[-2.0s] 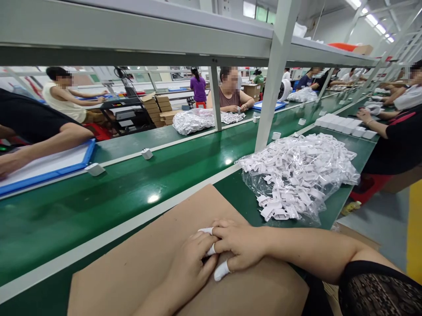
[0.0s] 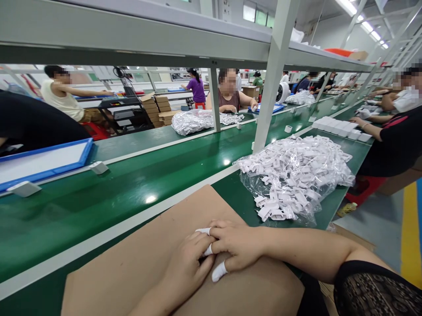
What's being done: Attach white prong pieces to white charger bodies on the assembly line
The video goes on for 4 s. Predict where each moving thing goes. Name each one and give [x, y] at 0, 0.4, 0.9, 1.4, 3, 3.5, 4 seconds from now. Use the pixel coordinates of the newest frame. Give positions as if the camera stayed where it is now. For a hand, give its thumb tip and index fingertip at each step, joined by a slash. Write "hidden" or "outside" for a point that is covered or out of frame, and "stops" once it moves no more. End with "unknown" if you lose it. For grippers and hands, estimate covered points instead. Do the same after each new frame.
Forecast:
left hand: [210, 250]/[216, 253] [209, 250]/[215, 254] [210, 250]/[216, 254] [213, 250]/[217, 255] [213, 242]/[215, 231] [211, 245]/[214, 243] [211, 245]/[215, 244]
right hand: [216, 280]/[203, 257] [216, 278]/[203, 256] [217, 281]/[205, 256] [217, 278]/[205, 256] [237, 195]/[239, 196] unknown

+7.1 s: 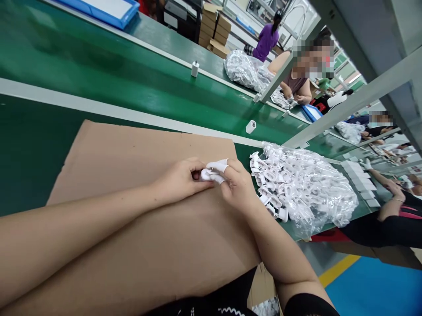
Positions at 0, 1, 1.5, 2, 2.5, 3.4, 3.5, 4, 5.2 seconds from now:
white charger body: [206, 176] [222, 157] [238, 179] [226, 187] [223, 186] [130, 95] [118, 82] stops
white charger body: [251, 126] [251, 126] [251, 126] [251, 126] [251, 126] [251, 126] [251, 126] [198, 155] [207, 180]
white prong piece: [209, 174] [209, 148] [227, 171] [221, 180] [222, 181] [131, 86] [113, 67] stops
white prong piece: hidden hidden hidden hidden hidden [263, 165] [266, 162] [233, 185] [208, 179]
left hand: [216, 181]/[206, 182] [223, 158]/[220, 152] [224, 185]/[250, 158] [211, 176]/[238, 173] [209, 168]/[239, 174] [168, 98]/[145, 68] [176, 103]/[161, 88] [212, 166]/[206, 160] [212, 186]/[210, 180]
right hand: [220, 176]/[205, 167] [239, 166]/[242, 147] [233, 185]/[239, 166] [221, 193]/[233, 178] [225, 193]/[238, 178] [261, 168]/[254, 163] [259, 164]/[254, 161] [222, 188]/[220, 161] [210, 177]/[206, 171]

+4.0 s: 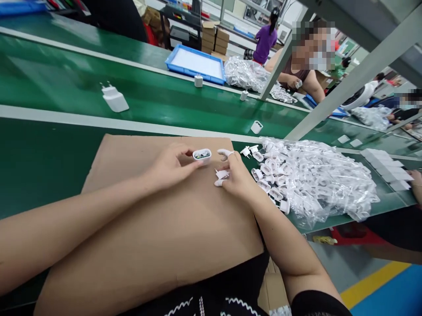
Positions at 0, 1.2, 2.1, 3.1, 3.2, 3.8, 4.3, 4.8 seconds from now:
white charger body: [202, 156] [185, 168] [200, 176] [164, 109] [162, 109] [144, 108] stops
white charger body: [256, 127] [256, 127] [256, 127] [256, 127] [256, 127] [202, 160] [206, 170] [205, 170]
white prong piece: [222, 175] [191, 166] [203, 170] [162, 104] [160, 103] [139, 99] stops
white prong piece: hidden hidden hidden [240, 155] [239, 159] [229, 155] [216, 159] [206, 161]
left hand: [204, 160]/[201, 156] [205, 178]/[206, 174] [206, 181]/[204, 179] [175, 113]/[156, 94] [185, 116]/[173, 91] [210, 164]/[205, 157] [212, 177]/[211, 168] [211, 174]/[208, 172]
right hand: [218, 181]/[214, 157] [203, 170]/[198, 164] [208, 178]/[203, 170] [241, 160]/[246, 153] [238, 160]/[245, 154] [233, 157]/[226, 146] [221, 157]/[219, 153] [211, 163]/[209, 157]

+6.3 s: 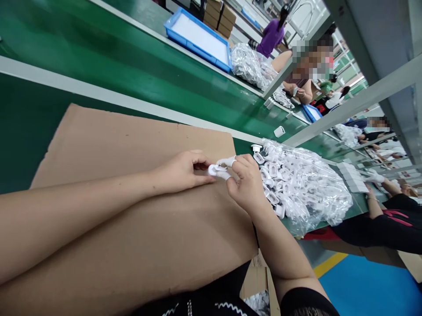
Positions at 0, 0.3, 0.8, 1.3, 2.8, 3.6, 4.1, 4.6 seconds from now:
white charger body: [216, 172] [218, 174] [220, 175] [244, 201] [287, 215] [297, 210] [183, 101] outside
white prong piece: [217, 169] [222, 172] [226, 173] [246, 201] [290, 175] [298, 172] [184, 86] [146, 71]
white prong piece: hidden hidden hidden hidden hidden hidden [259, 153] [247, 155]
left hand: [217, 178]/[213, 171] [218, 180]/[213, 172] [219, 175]/[219, 168] [215, 181]/[229, 182] [233, 218]/[258, 167] [237, 198]/[243, 139] [186, 106]/[170, 73] [197, 93]/[175, 60]
right hand: [231, 175]/[225, 175] [231, 175]/[224, 172] [216, 174]/[215, 163] [220, 195]/[238, 184] [232, 212]/[267, 180] [238, 208]/[262, 167] [259, 163]/[257, 157] [251, 152]/[253, 153]

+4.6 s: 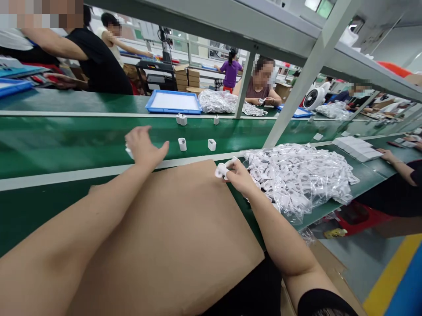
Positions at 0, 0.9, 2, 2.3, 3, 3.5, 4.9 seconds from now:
white charger body: [183, 144] [188, 189] [190, 190] [192, 190] [181, 148] [165, 150] [165, 150]
white charger body: [212, 144] [212, 144] [212, 144] [212, 144] [212, 144] [125, 156] [181, 195]
white prong piece: [124, 148] [39, 158] [39, 158] [39, 158] hidden hidden hidden
white prong piece: [222, 170] [198, 185] [199, 186] [202, 185] [182, 144] [164, 144] [164, 144]
white prong piece: hidden hidden hidden hidden [231, 164] [221, 168] [187, 191]
left hand: [170, 142]/[149, 129] [204, 195]/[203, 190] [202, 194]/[200, 192] [202, 193]/[200, 191] [186, 154]/[183, 151] [143, 150]/[133, 142] [195, 199]/[194, 197]
right hand: [218, 168]/[224, 167] [209, 185]/[197, 179] [208, 187]/[195, 186] [209, 186]/[196, 184] [229, 172]/[228, 165] [217, 169]/[220, 161] [196, 189]/[190, 188]

